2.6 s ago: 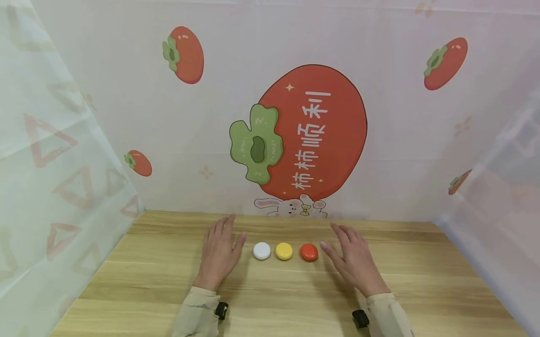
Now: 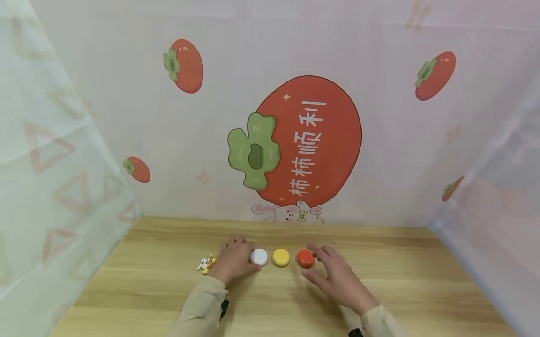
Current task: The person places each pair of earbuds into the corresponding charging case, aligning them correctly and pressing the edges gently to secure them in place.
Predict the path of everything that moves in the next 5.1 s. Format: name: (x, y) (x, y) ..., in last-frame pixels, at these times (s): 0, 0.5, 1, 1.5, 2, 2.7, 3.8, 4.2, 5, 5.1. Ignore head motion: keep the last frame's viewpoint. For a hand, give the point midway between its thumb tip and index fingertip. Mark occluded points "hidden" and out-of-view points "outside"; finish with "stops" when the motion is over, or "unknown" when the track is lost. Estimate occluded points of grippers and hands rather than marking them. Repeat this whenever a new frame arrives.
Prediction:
white round earbud charging case: (259, 257) (259, 256) (261, 248) (268, 242) (275, 243) (281, 246) (285, 252) (286, 252) stops
left hand: (257, 260) (259, 261) (260, 253) (268, 247) (276, 249) (282, 251) (286, 257) (288, 257) (289, 253) (287, 251)
right hand: (305, 261) (306, 262) (300, 257) (294, 248) (291, 244) (292, 246) (289, 254) stops

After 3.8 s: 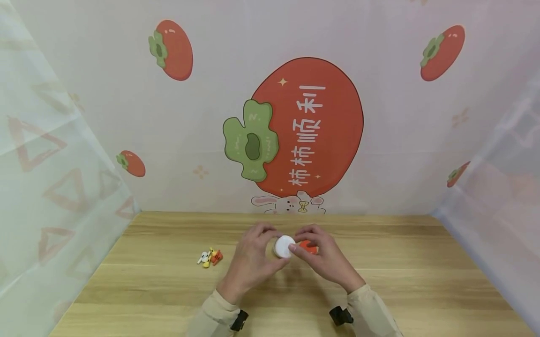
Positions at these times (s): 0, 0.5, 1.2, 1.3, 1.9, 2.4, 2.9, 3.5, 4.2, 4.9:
left hand: (287, 250) (289, 251) (289, 247) (287, 244) (284, 247) (280, 242) (281, 240) (283, 243) (280, 239) (283, 238)

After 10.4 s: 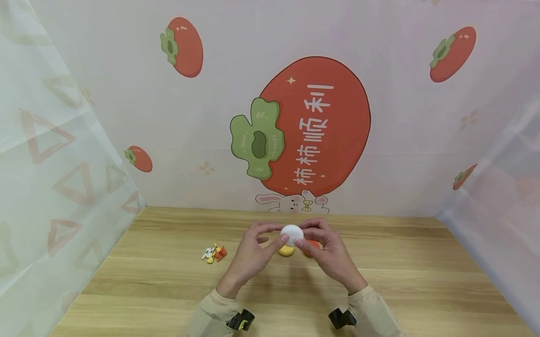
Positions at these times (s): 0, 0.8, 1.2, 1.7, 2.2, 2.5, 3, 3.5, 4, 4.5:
left hand: (288, 235) (286, 236) (284, 236) (284, 235) (269, 223) (249, 219) (215, 221) (208, 239) (205, 248) (208, 251)

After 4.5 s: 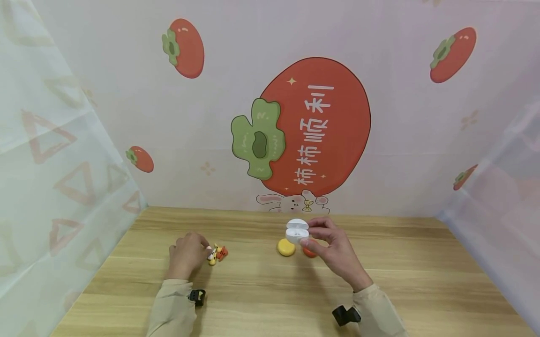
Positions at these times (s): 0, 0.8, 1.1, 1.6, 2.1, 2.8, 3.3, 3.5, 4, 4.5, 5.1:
white earbud: (208, 250) (211, 244) (215, 235) (217, 230) (226, 229) (251, 228) (263, 228) (268, 229) (276, 231) (282, 234) (284, 238)
left hand: (209, 251) (210, 246) (216, 237) (217, 230) (225, 229) (249, 229) (260, 228) (266, 229) (275, 232) (280, 234) (284, 239)

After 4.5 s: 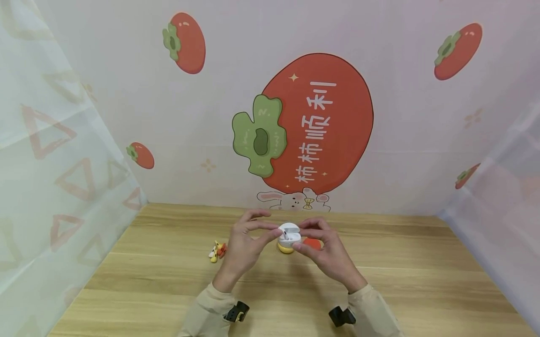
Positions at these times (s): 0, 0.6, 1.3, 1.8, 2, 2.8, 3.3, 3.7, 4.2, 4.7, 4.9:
left hand: (281, 232) (285, 237) (284, 237) (276, 234) (261, 228) (223, 228) (215, 235) (211, 242) (210, 250) (211, 254) (211, 255)

